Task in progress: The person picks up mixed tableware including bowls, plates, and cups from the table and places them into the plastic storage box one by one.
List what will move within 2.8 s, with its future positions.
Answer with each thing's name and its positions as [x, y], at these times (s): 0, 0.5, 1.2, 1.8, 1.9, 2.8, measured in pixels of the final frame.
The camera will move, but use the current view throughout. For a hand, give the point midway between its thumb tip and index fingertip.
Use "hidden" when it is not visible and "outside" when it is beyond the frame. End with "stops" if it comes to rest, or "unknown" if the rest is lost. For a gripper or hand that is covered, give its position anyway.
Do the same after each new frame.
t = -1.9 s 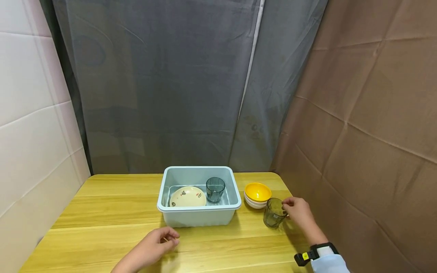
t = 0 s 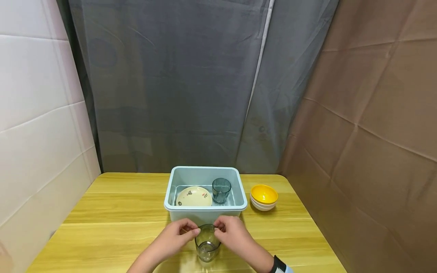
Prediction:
smoky transparent cup: [208, 243] [203, 243] [200, 241] [199, 240] [198, 239] hidden
right hand: [220, 231] [215, 231] [214, 231] [211, 227] [212, 227] unknown

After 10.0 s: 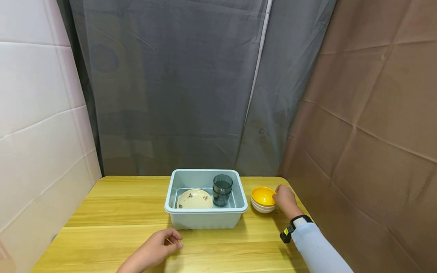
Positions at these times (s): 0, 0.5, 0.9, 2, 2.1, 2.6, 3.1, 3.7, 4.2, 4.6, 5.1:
yellow bowl: [264, 196] [263, 197] [264, 197] [273, 196] [274, 199] [266, 210] [231, 228] [204, 237] [201, 233] [199, 235] [194, 232]
left hand: [186, 244] [187, 244] [187, 244] [185, 240] [185, 240] [184, 234] [189, 234] [195, 228] [194, 228] [191, 230] [187, 226]
right hand: [281, 197] [281, 195] [282, 195] [290, 193] [290, 195] [280, 206] [244, 221] [219, 229] stops

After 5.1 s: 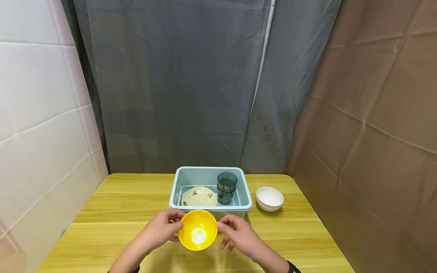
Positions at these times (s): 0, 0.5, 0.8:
yellow bowl: [198, 230] [194, 198] hidden
left hand: [191, 224] [187, 195] unknown
right hand: [222, 226] [232, 237] unknown

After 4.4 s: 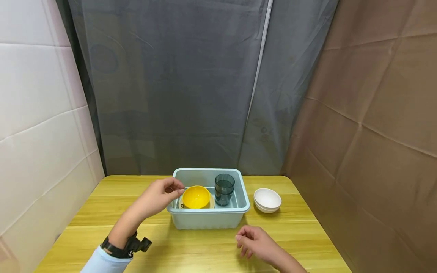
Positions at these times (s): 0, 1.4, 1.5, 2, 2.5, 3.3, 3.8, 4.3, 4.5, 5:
white bowl: [268, 199] [268, 199] [268, 199] [268, 199] [267, 199] [266, 198] [269, 197] [272, 199] [273, 202] [265, 213]
left hand: [188, 192] [188, 237] [188, 237] [189, 238] [188, 239] [188, 239] [188, 239] [187, 239] [186, 237] [185, 233]
right hand: [241, 239] [261, 218] [271, 209] [285, 196] [283, 198] [282, 195] [285, 192] [288, 195] [288, 197] [278, 207]

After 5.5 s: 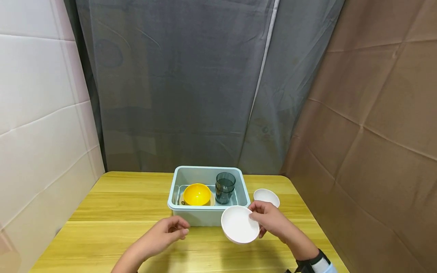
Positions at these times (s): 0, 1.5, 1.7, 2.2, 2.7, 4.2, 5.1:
white bowl: [240, 224] [204, 233] [202, 234] [196, 219] [196, 185] [197, 190] hidden
left hand: [193, 231] [197, 227] [196, 227] [190, 211] [190, 183] [191, 182] unknown
right hand: [252, 216] [220, 226] [219, 227] [229, 230] [237, 241] [240, 244] unknown

